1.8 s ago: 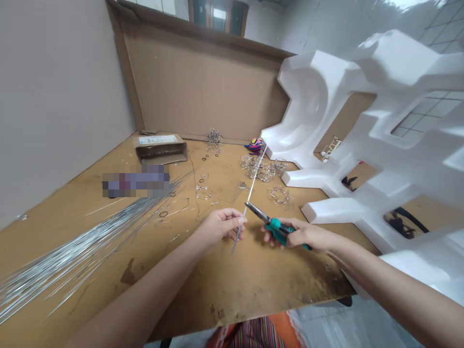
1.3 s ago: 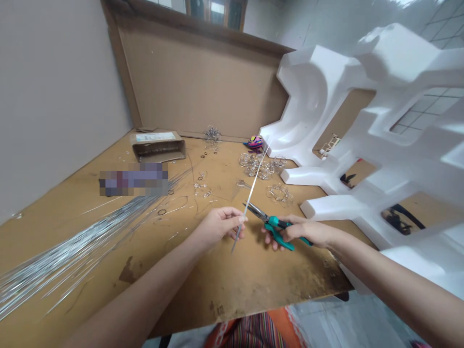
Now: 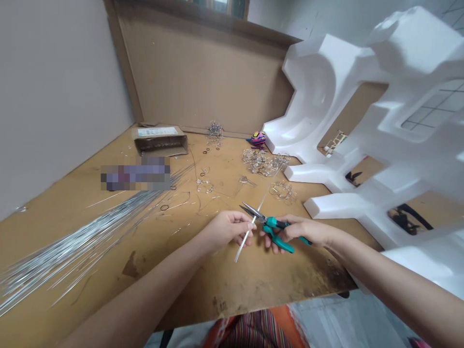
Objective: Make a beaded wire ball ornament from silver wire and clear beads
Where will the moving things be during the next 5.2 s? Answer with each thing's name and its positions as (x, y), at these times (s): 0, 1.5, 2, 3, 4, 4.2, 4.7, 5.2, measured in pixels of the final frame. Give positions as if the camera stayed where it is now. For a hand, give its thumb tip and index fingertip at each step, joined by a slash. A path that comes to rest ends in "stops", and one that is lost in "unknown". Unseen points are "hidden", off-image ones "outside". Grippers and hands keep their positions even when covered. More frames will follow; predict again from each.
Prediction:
teal-handled needle-nose pliers: (271, 224) (269, 228) (267, 228) (270, 227) (272, 225) (274, 223) (276, 224) (267, 243)
left hand: (259, 227)/(254, 230) (256, 230)/(254, 234) (256, 229)/(253, 232) (259, 233)/(253, 234) (257, 225)/(253, 224) (255, 226)/(252, 226) (254, 226)/(251, 229) (250, 217)/(241, 220)
right hand: (286, 242)/(267, 238) (270, 239)/(275, 242) (271, 236)/(274, 239) (270, 235)/(268, 236) (273, 233)/(272, 235) (275, 231)/(277, 235) (276, 231)/(277, 235) (274, 251)/(277, 252)

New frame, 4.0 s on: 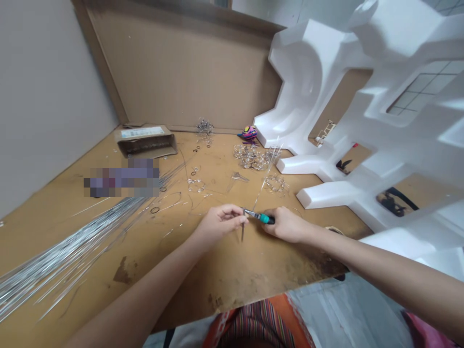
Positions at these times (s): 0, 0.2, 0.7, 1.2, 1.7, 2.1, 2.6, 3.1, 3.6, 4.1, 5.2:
teal-handled needle-nose pliers: (265, 218) (266, 217) (268, 218) (260, 237) (259, 228) (268, 204) (274, 199) (274, 199) (274, 199) (274, 199) (271, 203)
small bunch of silver wires: (247, 215) (244, 220) (243, 222) (238, 213) (221, 194) (231, 196) (234, 197) (238, 196) (238, 200) (238, 199) (233, 196)
left hand: (248, 221)/(245, 220) (246, 221)/(245, 221) (246, 222)/(243, 225) (240, 213)/(231, 217) (232, 199)/(228, 203) (240, 209)/(234, 212) (241, 211)/(238, 215) (241, 213)/(242, 215) (244, 216)/(242, 222) (242, 210)/(241, 214) (240, 207)/(236, 208)
right hand: (267, 226)/(266, 228) (268, 225)/(270, 228) (269, 225)/(271, 228) (268, 244)/(271, 244) (264, 235)/(258, 223) (262, 208)/(270, 200) (237, 224)/(236, 226) (238, 221)/(235, 223) (238, 226)/(236, 231) (237, 229)/(235, 235) (276, 227)/(277, 200)

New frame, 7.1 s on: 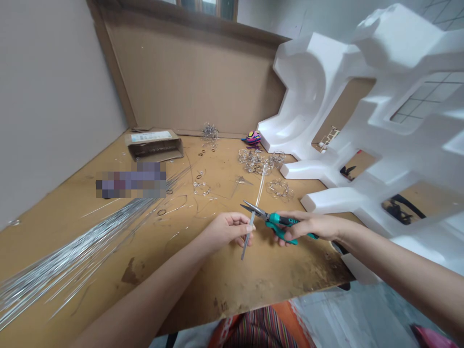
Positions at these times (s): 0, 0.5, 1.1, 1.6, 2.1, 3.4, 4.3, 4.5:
right hand: (288, 240)/(271, 230) (285, 240)/(273, 233) (283, 241)/(274, 235) (283, 243)/(277, 240) (275, 238)/(277, 236) (268, 231)/(268, 233) (272, 234)/(270, 234) (263, 229)/(267, 232)

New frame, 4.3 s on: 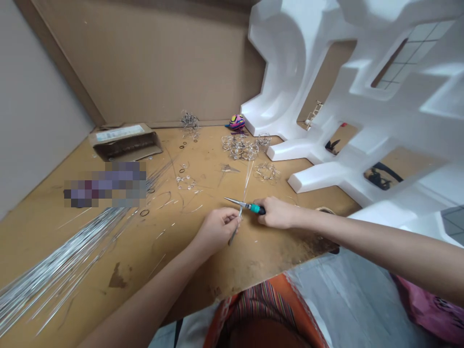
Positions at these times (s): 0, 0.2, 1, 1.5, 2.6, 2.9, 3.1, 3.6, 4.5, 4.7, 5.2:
teal-handled needle-nose pliers: (255, 208) (254, 207) (253, 205) (249, 206) (250, 203) (249, 204) (249, 204) (246, 204) (238, 203) stops
small bunch of silver wires: (241, 208) (240, 210) (239, 205) (234, 207) (232, 200) (233, 201) (234, 205) (231, 206) (226, 201) stops
left hand: (241, 219)/(241, 224) (242, 218)/(241, 224) (242, 213)/(243, 213) (237, 214)/(240, 215) (234, 207)/(239, 209) (235, 209)/(240, 211) (235, 210)/(240, 212) (234, 212)/(239, 215) (225, 208)/(231, 211) stops
right hand: (260, 218)/(258, 218) (251, 215)/(255, 217) (250, 212)/(253, 215) (252, 217)/(249, 217) (255, 216)/(246, 216) (253, 217)/(247, 216) (253, 213)/(248, 213) (246, 213)/(249, 216) (236, 210)/(237, 211) (234, 211)/(236, 212) (233, 207)/(237, 211)

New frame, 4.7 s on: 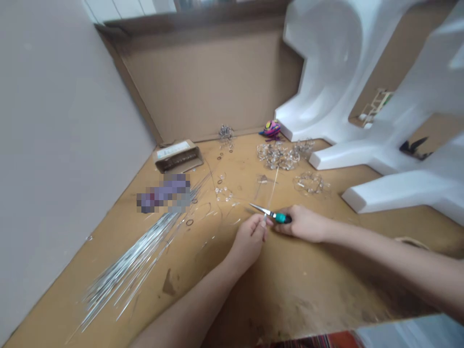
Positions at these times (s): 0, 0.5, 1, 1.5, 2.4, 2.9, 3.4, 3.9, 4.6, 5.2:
teal-handled needle-nose pliers: (280, 217) (279, 220) (283, 213) (290, 225) (298, 212) stops
small bunch of silver wires: (265, 217) (266, 218) (260, 210) (258, 207) (271, 217) (267, 222) (259, 228) (257, 224) (259, 226) (264, 227)
left hand: (266, 222)/(270, 227) (265, 222)/(271, 228) (260, 214)/(264, 219) (261, 213)/(264, 216) (270, 225)/(267, 241) (268, 224)/(267, 231) (265, 216)/(270, 222) (257, 209)/(262, 213) (263, 211)/(261, 224) (268, 217)/(271, 225)
right hand: (275, 228)/(276, 230) (274, 224)/(278, 229) (288, 228)/(285, 225) (288, 230)/(286, 219) (267, 203)/(264, 208) (271, 217)/(260, 214) (278, 194)/(271, 199) (263, 218)/(267, 230) (259, 226)/(259, 237) (261, 229)/(267, 244)

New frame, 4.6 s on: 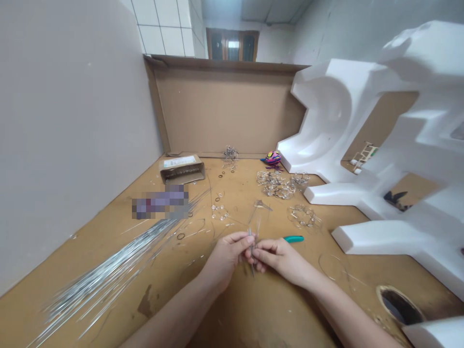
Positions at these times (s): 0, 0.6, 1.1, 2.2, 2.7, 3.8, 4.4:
small bunch of silver wires: (252, 250) (256, 253) (253, 261) (257, 249) (245, 232) (246, 232) (251, 240)
short silver wire piece: (252, 216) (252, 216) (252, 216) (252, 216) (252, 216) (252, 216) (270, 230)
left hand: (257, 236)/(254, 249) (260, 243)/(263, 252) (260, 266)/(262, 259) (263, 247)/(259, 255) (250, 230)/(248, 234) (252, 232)/(249, 236) (257, 237)/(254, 240)
right hand: (251, 251)/(249, 263) (253, 254)/(256, 271) (253, 268)/(252, 278) (260, 260)/(256, 268) (269, 216)/(273, 220) (271, 214)/(273, 219) (269, 238)/(269, 231)

